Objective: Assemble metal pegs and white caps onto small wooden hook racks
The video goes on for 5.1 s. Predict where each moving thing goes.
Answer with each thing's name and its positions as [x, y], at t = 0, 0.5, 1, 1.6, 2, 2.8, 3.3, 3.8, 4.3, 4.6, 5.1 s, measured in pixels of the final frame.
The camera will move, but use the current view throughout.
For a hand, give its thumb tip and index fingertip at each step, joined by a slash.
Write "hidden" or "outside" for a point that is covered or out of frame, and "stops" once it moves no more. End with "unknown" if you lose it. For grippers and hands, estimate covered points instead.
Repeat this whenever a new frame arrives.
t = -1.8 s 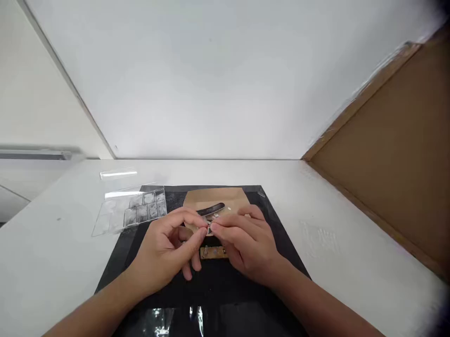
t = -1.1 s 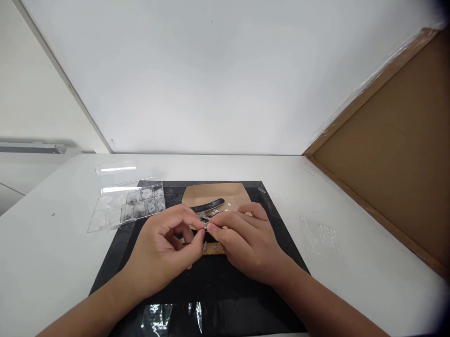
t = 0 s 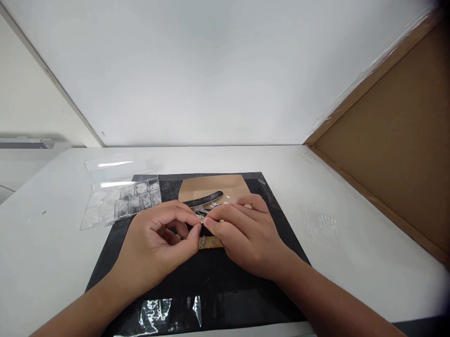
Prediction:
metal peg with white cap: [202, 222] [202, 221] [199, 222] [201, 221] [206, 219] [208, 208] [236, 219] [207, 236] [207, 237] [209, 238] [212, 240]
left hand: [199, 228]/[202, 232] [199, 228]/[202, 230] [198, 230]/[201, 231] [199, 227]/[200, 232] [203, 223]/[207, 226] [197, 215]/[203, 211] [212, 259]/[212, 235] [209, 278]/[206, 235] [184, 216]/[205, 198] [183, 215]/[190, 183] [188, 219]/[204, 204]
right hand: [215, 219]/[215, 232] [216, 218]/[214, 228] [214, 218]/[211, 230] [215, 217]/[210, 226] [213, 218]/[216, 226] [216, 207]/[211, 207] [238, 220]/[232, 213] [212, 237]/[212, 237] [212, 235]/[212, 238] [214, 238]/[214, 242] [208, 245]/[212, 231]

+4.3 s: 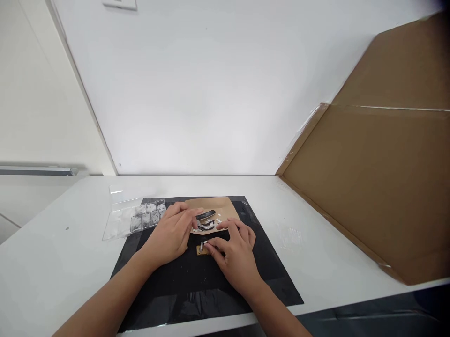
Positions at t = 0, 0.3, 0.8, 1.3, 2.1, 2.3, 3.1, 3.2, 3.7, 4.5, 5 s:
wooden rack with metal pegs: [205, 250] [205, 250] [205, 250] [205, 250] [205, 250] [205, 250] [205, 250] [205, 250] [205, 250] [233, 228] [222, 180]
metal peg with white cap: [206, 243] [208, 244] [209, 245] [209, 245] [209, 245] [209, 245] [209, 245] [209, 245] [209, 245] [226, 224] [219, 176]
left hand: [191, 222]/[205, 208] [191, 222]/[197, 198] [194, 225]/[204, 213] [207, 237]/[215, 221] [193, 215]/[197, 214] [183, 211]/[195, 199] [177, 217]/[173, 183] [179, 218]/[166, 182] [187, 219]/[170, 183] [186, 220]/[173, 186] [188, 219]/[185, 188]
right hand: [210, 241]/[209, 244] [211, 243]/[211, 247] [207, 249]/[209, 237] [202, 223]/[211, 195] [221, 204]/[218, 209] [224, 207]/[212, 208] [220, 255]/[211, 210] [219, 267]/[208, 220] [228, 270]/[215, 224] [245, 232]/[237, 209] [226, 184]/[227, 173]

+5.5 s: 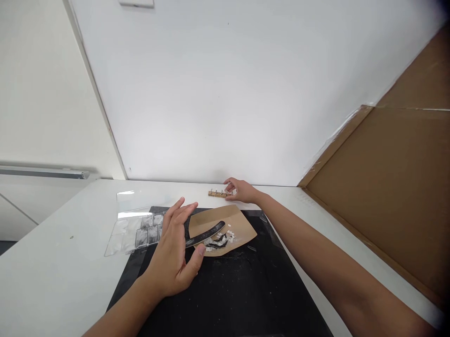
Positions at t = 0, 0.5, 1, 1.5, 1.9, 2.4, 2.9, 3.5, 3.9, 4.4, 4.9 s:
wooden rack with white-capped pegs: [201, 269] [201, 269] [201, 269] [189, 287] [220, 296] [220, 289] [218, 282] [216, 281] [218, 283] [224, 283] [224, 283]
metal peg with white cap: hidden [185, 274] [185, 274] [194, 281] [224, 287] [225, 286] [225, 283] [225, 281] [232, 262] [232, 265] [233, 284]
left hand: [199, 241]/[197, 206] [171, 221]/[148, 189] [170, 220]/[155, 192] [179, 221]/[175, 199] [201, 255]/[202, 256] [199, 274]/[210, 278] [221, 319]/[213, 287] [211, 290]/[207, 287] [217, 307]/[209, 284] [220, 273]/[228, 269] [221, 282]/[235, 282]
right hand: [226, 199]/[224, 186] [219, 230]/[211, 240] [193, 291]/[183, 253] [201, 292]/[190, 246] [233, 302]/[217, 253] [219, 305]/[210, 274] [220, 294]/[221, 272] [223, 283]/[226, 281] [229, 264]/[231, 264] [229, 266]/[228, 269] [226, 281]/[230, 287]

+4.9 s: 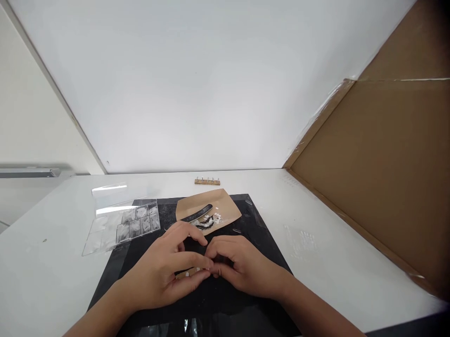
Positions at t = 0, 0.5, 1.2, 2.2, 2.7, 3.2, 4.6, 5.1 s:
metal peg with white cap: [212, 269] [214, 259] [209, 257] [207, 248] [206, 252] [205, 254] [206, 256] [206, 259]
left hand: [202, 268]/[214, 267] [203, 260]/[212, 260] [200, 256]/[210, 255] [199, 249]/[207, 249] [200, 255]/[206, 254] [200, 254]/[205, 256] [201, 256]/[207, 259] [200, 260]/[206, 260]
right hand: [208, 266]/[211, 271] [213, 264]/[211, 264] [210, 263]/[210, 265] [207, 250]/[214, 257] [203, 258]/[212, 261] [204, 258]/[211, 261] [205, 264]/[214, 263] [204, 272]/[214, 265]

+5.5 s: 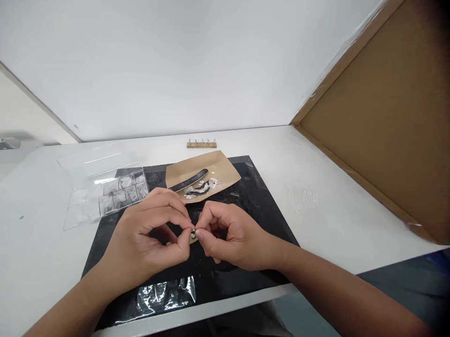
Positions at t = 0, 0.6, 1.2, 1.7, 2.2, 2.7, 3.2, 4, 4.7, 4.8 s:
metal peg with white cap: [194, 230] [198, 221] [198, 221] [200, 221] [201, 223] [203, 233] [198, 233] [198, 216] stops
left hand: [187, 230]/[194, 234] [191, 229]/[198, 219] [187, 225]/[197, 227] [186, 226]/[200, 224] [191, 227]/[199, 223] [190, 235]/[200, 228] [188, 236]/[194, 237] [189, 218]/[202, 211] [194, 215]/[201, 216] [194, 216]/[202, 216]
right hand: [195, 246]/[204, 236] [200, 220]/[207, 227] [198, 231]/[207, 229] [201, 222]/[205, 229] [203, 219]/[206, 229] [202, 226]/[207, 235] [201, 225]/[203, 234] [203, 218]/[200, 219] [203, 219]/[199, 218] [204, 218]/[203, 221]

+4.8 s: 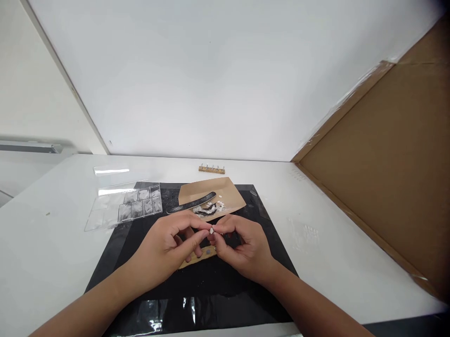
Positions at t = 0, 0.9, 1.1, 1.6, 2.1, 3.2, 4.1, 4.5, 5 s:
metal peg with white cap: [212, 230] [210, 234] [209, 232] [206, 235] [204, 236] [207, 236] [209, 249] stops
left hand: [208, 231]/[213, 233] [209, 234]/[211, 236] [207, 235]/[208, 237] [206, 239]/[205, 242] [205, 242]/[203, 246] [210, 235]/[206, 241] [201, 274]/[197, 253] [194, 262]/[196, 253] [192, 261]/[195, 254]
right hand: [215, 235]/[215, 237] [215, 232]/[216, 240] [214, 231]/[215, 240] [209, 233]/[214, 242] [209, 236]/[214, 246] [211, 238]/[211, 239] [212, 249]/[212, 250] [214, 252]/[209, 255] [212, 255]/[212, 253]

